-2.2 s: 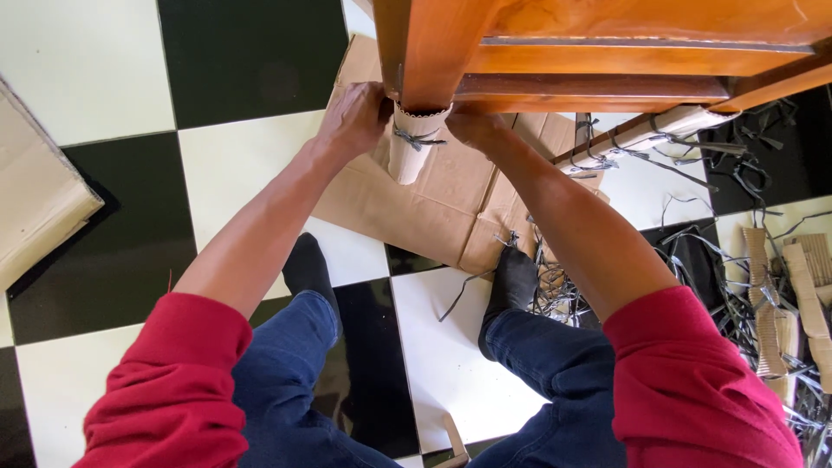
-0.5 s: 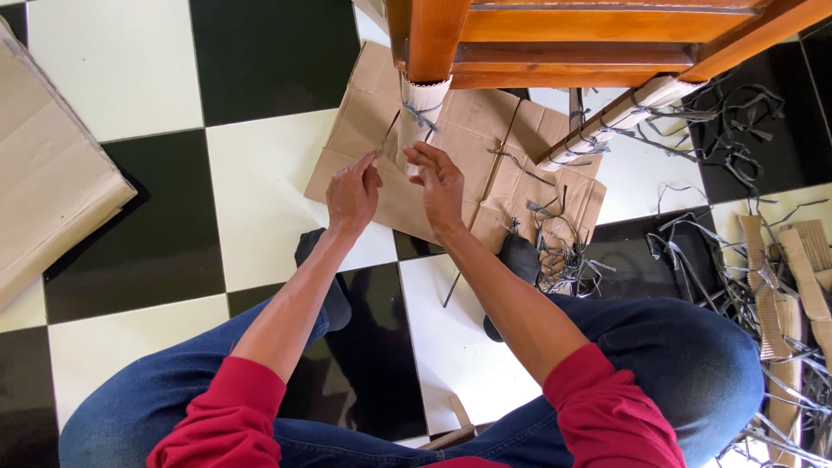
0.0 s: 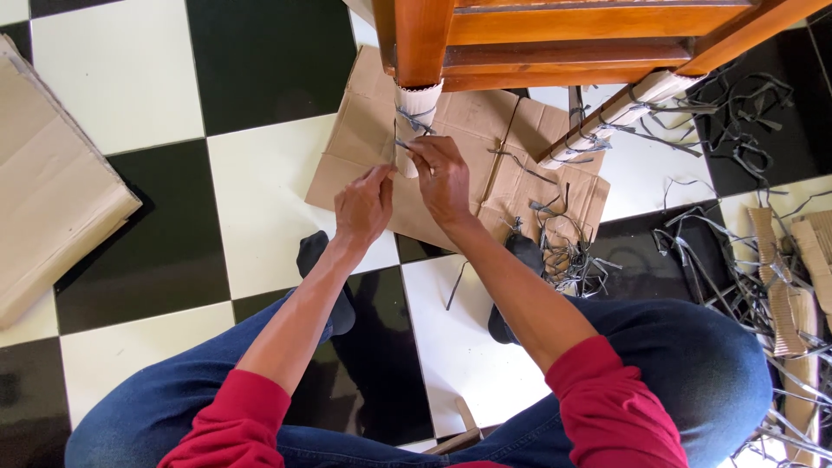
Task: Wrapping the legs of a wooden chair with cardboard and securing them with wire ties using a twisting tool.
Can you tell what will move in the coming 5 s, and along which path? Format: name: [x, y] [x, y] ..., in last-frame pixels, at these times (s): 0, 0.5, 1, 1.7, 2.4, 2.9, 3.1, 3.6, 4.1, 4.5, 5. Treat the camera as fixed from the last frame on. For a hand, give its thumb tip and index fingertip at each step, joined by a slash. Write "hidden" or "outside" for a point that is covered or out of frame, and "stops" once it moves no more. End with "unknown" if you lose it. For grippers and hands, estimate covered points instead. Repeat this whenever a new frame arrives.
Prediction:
dark gray tie strip: [402, 144] [391, 145] [388, 146] [393, 134] [387, 135] [385, 138] [383, 140] [390, 133] [382, 139] [382, 143] [387, 135]
left hand: [387, 178]/[396, 170] [397, 170]/[400, 173] [392, 146]/[384, 151] [356, 134]/[366, 136] [356, 118]/[365, 127] [362, 121]/[371, 131] [359, 119]/[370, 129] [399, 140]/[395, 139] [387, 134]/[388, 139] [391, 130]/[391, 137] [390, 131]/[385, 132]
right hand: [411, 148]/[406, 142] [398, 156]/[386, 149] [403, 152]/[397, 148] [443, 137]/[430, 140] [430, 155]/[436, 142] [423, 145]/[422, 149] [426, 141]/[417, 147] [420, 137]/[412, 138] [409, 143]/[402, 145] [389, 147]/[389, 154] [399, 138]/[397, 143]

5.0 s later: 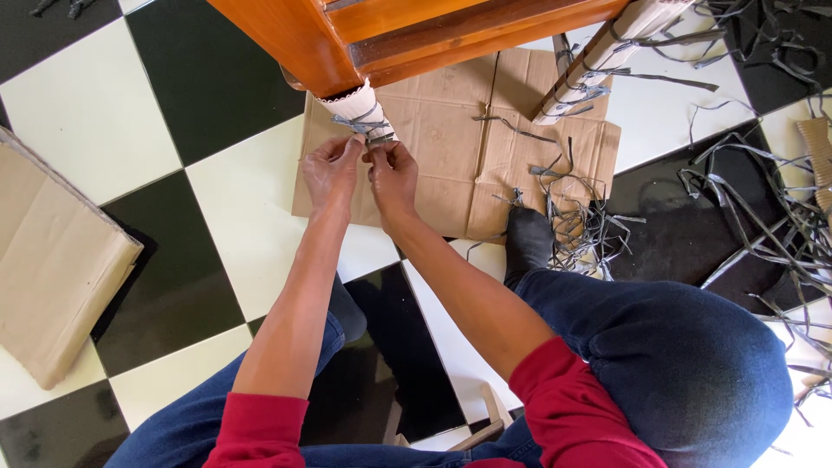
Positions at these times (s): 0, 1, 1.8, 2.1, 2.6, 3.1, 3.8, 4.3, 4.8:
dark gray tie strip: [374, 142] [378, 138] [380, 133] [349, 126] stops
dark gray tie strip: hidden hidden hidden hidden hidden [504, 200] [260, 216] [215, 253] [93, 209]
left hand: [364, 141]/[360, 142] [369, 145]/[368, 143] [359, 136]/[356, 135] [340, 194]/[332, 178] [277, 283]/[272, 265] [279, 276]/[274, 248] [307, 282]/[297, 237] [179, 229]/[191, 220] [96, 214]/[100, 199]
right hand: [373, 147]/[372, 153] [387, 135]/[381, 150] [399, 132]/[392, 144] [441, 166]/[439, 175] [499, 204]/[497, 184] [523, 163]/[517, 158] [247, 196]/[254, 210] [242, 250]/[256, 279] [478, 196]/[468, 198]

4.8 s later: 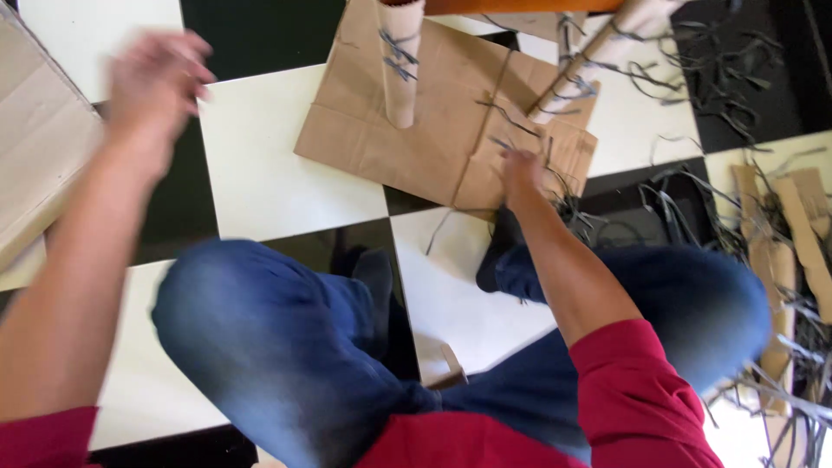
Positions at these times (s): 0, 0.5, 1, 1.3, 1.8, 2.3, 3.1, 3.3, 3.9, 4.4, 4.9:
dark gray tie strip: [191, 55] [419, 43] [424, 67] [423, 66] [425, 107] [423, 94] [436, 101] [432, 105] [432, 102] [421, 106] [429, 106]
left hand: [192, 62]/[202, 46] [424, 83]/[442, 54] [408, 86]/[402, 93] [402, 97]/[406, 102] [421, 152]/[422, 152] [419, 132]/[417, 137] [416, 112]/[417, 127] [411, 116]/[410, 121] [371, 100]/[378, 103] [375, 103]/[381, 108] [378, 103]/[384, 110]
right hand: [509, 151]/[499, 152] [468, 89]/[464, 84] [473, 100]/[471, 93] [465, 115]/[451, 98] [428, 116]/[423, 112] [420, 123]/[411, 116] [428, 118]/[427, 118] [426, 121]/[425, 120] [462, 114]/[455, 124] [434, 119]/[438, 123] [434, 115]/[426, 126]

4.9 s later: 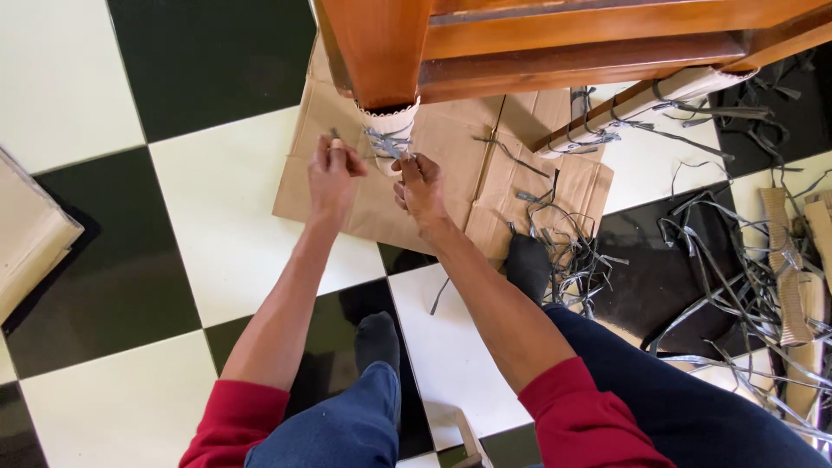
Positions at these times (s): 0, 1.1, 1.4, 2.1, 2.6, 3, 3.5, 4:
dark gray tie strip: [389, 156] [394, 172] [395, 174] [394, 168] [397, 162] [406, 129] stops
left hand: [338, 143]/[345, 152] [379, 164]/[379, 162] [382, 163]/[382, 166] [382, 170]/[380, 170] [387, 169]/[388, 165] [366, 199]/[359, 192] [199, 321]/[198, 312] [78, 273]/[77, 262]
right hand: [402, 157]/[394, 169] [385, 175]/[377, 177] [380, 171]/[375, 179] [393, 163]/[390, 170] [397, 160]/[394, 168] [443, 197]/[436, 207] [478, 229]/[470, 238] [729, 211]/[709, 207]

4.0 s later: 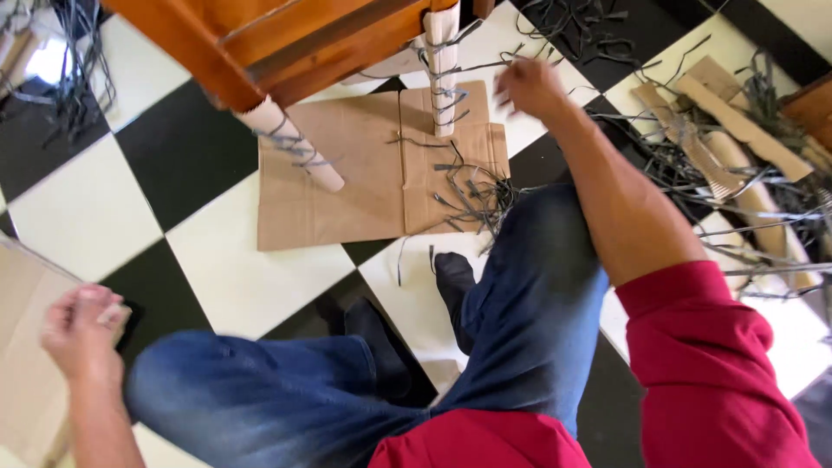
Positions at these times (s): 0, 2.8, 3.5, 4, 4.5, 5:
wavy dark gray tie strip: [419, 143] [419, 143] [419, 143] [406, 120] [390, 232] [423, 220]
tangled bunch of gray ties: [482, 199] [549, 95] [569, 120] stops
right hand: [508, 81]/[499, 87] [510, 148]/[511, 144] [431, 148]/[427, 132] [423, 116]/[417, 117] [395, 224]/[377, 212] [443, 210]/[441, 210]

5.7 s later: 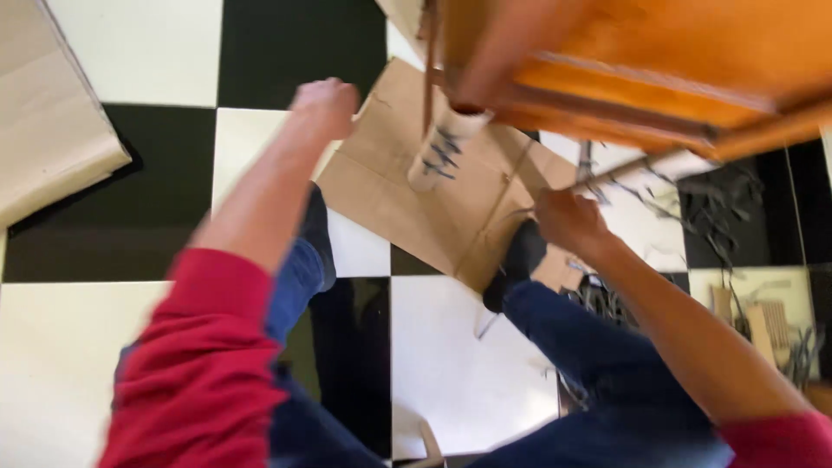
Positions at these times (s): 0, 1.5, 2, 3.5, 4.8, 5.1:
wavy dark gray tie strip: [523, 211] [438, 204] [421, 222] [431, 218] [428, 210] [431, 207]
left hand: [338, 121]/[339, 117] [406, 193]/[411, 192] [412, 233]/[420, 230] [426, 224]/[422, 221] [411, 201]/[409, 201] [395, 188]/[394, 188]
right hand: [543, 210]/[556, 210] [446, 209]/[438, 194] [428, 225]/[424, 220] [436, 223]/[432, 221] [441, 214]/[439, 218] [457, 213]/[457, 210]

